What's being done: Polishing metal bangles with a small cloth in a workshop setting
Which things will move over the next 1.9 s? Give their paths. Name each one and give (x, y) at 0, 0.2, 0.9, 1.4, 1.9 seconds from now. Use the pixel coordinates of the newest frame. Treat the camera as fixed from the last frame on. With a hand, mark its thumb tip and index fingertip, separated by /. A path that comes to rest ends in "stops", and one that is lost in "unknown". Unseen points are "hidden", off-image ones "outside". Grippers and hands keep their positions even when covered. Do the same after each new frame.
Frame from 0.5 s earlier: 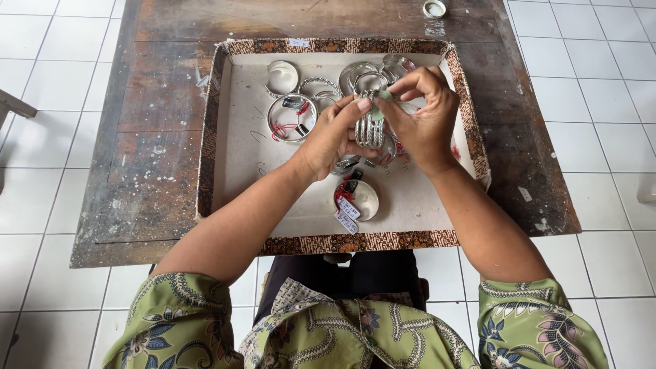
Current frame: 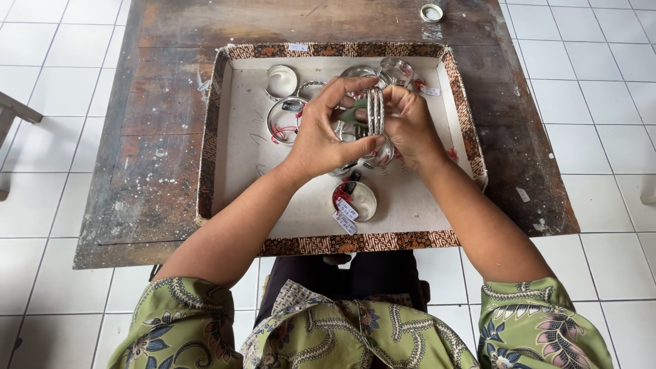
stack of silver bangles: (374, 113) (378, 117) (365, 132) (369, 113) (372, 114)
small green polishing cloth: (355, 111) (354, 118) (374, 112) (381, 102) (358, 109)
left hand: (381, 138)/(370, 79) (386, 142)/(384, 85) (368, 106)/(374, 115) (348, 89)/(365, 82) (389, 146)/(376, 84)
right hand: (354, 116)/(364, 109) (353, 124)/(365, 115) (365, 103)/(382, 109) (377, 94)/(393, 97) (372, 102)/(386, 100)

